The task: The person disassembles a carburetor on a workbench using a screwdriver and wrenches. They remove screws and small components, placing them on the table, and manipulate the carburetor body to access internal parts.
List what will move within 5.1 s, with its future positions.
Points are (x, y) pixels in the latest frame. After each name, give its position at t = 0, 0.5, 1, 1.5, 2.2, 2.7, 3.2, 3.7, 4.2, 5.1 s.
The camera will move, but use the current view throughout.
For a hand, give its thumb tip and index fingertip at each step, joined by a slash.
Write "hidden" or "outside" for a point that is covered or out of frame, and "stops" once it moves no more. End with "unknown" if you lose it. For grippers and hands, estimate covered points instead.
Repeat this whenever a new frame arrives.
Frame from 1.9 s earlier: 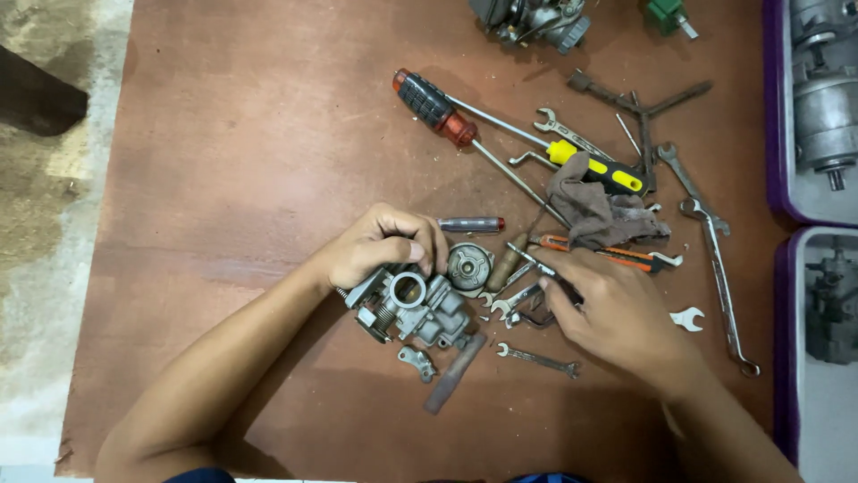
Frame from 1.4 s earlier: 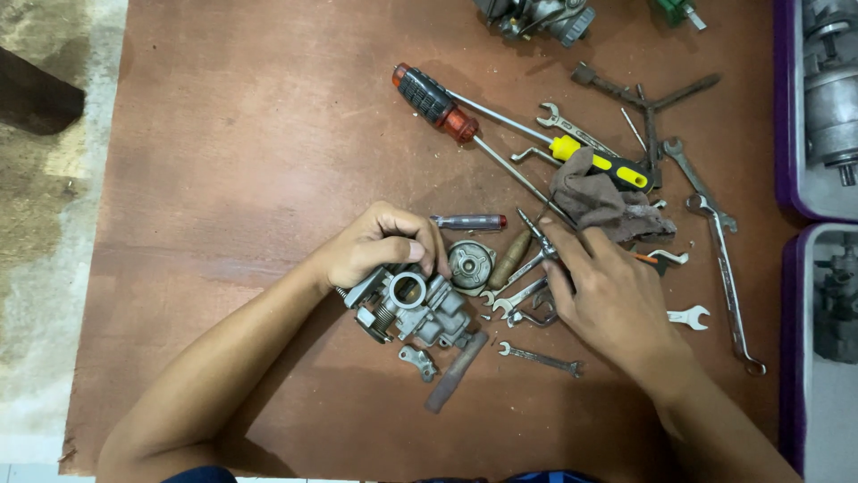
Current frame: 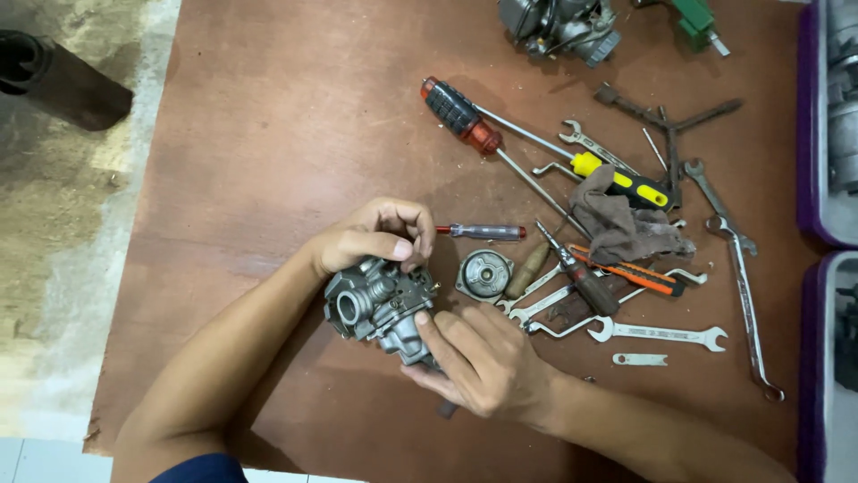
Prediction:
clear-handled tester screwdriver with red shaft: (472, 231) (472, 231) (472, 231) (464, 238) (490, 246) (470, 260) (455, 261) (447, 266) (444, 272) (491, 264)
left hand: (405, 255)/(420, 254) (413, 270)/(416, 255) (417, 268)/(421, 248) (419, 263)/(424, 251) (406, 249)/(419, 252) (407, 243)/(421, 254) (411, 251)/(421, 257) (426, 257)/(417, 257) stops
right hand: (407, 352)/(422, 315) (404, 359)/(418, 317) (479, 256)/(485, 227) (494, 250)/(508, 241) (548, 253)/(530, 231) (525, 267)/(504, 250) (506, 257)/(482, 254) (497, 263)/(476, 256) (506, 272)/(469, 272) (543, 276)/(522, 250)

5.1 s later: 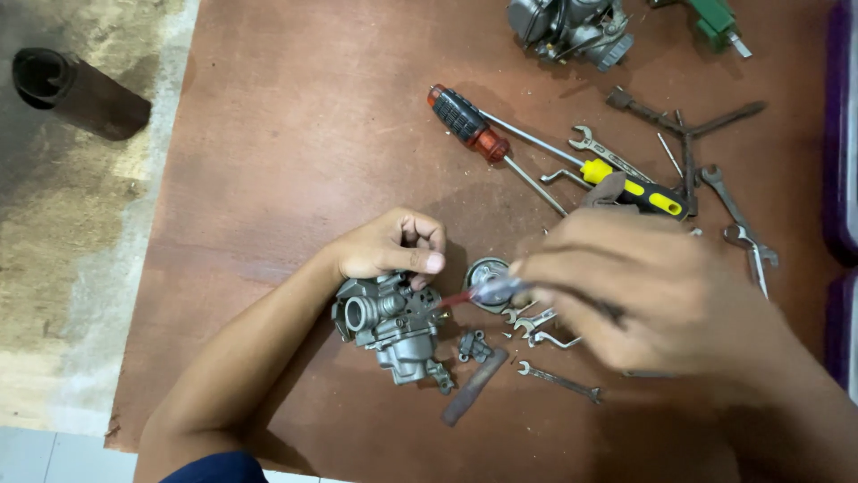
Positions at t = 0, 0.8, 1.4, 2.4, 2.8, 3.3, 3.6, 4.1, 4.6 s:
grey metal carburetor body: (389, 323) (386, 323) (387, 321) (398, 294) (397, 286) (395, 280) (396, 283) (396, 282) (399, 277)
clear-handled tester screwdriver with red shaft: (488, 291) (495, 223) (485, 212) stops
small grey carburetor cover with gasket: (473, 347) (473, 347) (473, 347) (473, 347) (473, 347) (469, 347) (476, 345) (512, 297) (517, 296)
left hand: (438, 270)/(427, 270) (413, 228)/(444, 252) (422, 237)/(447, 255) (402, 215)/(418, 212) (377, 190)/(401, 205) (367, 178)/(398, 196) (369, 182)/(401, 198) (367, 174)/(398, 192) (365, 167)/(395, 189)
right hand: (548, 298)/(525, 273) (506, 243)/(514, 231) (497, 235)/(508, 230) (431, 280)/(420, 286) (436, 272)/(418, 266) (469, 365)/(466, 330) (485, 355)/(472, 332) (537, 287)/(514, 257) (538, 282)/(515, 260)

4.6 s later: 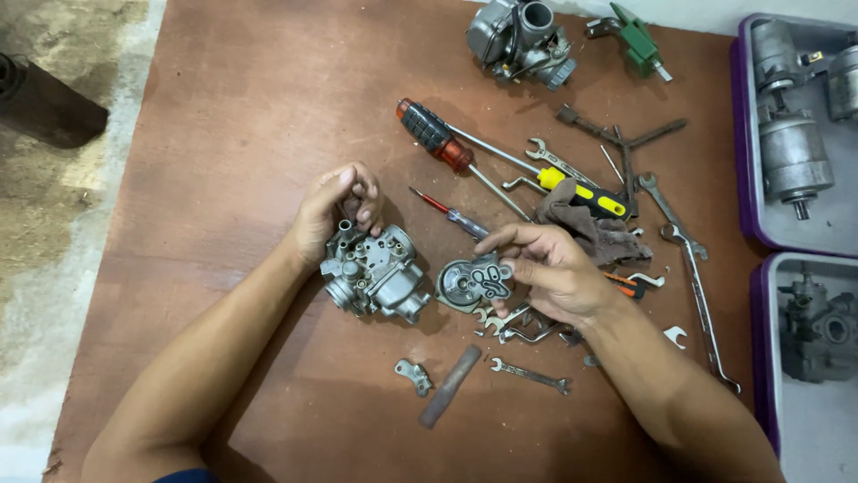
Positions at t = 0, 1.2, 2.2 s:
small grey carburetor cover with gasket: (489, 278) (489, 272) (441, 325)
left hand: (346, 170)/(371, 193) (361, 190)/(385, 207) (380, 206)/(390, 222)
right hand: (506, 265)/(485, 249) (508, 256)/(482, 240) (450, 333)/(446, 313)

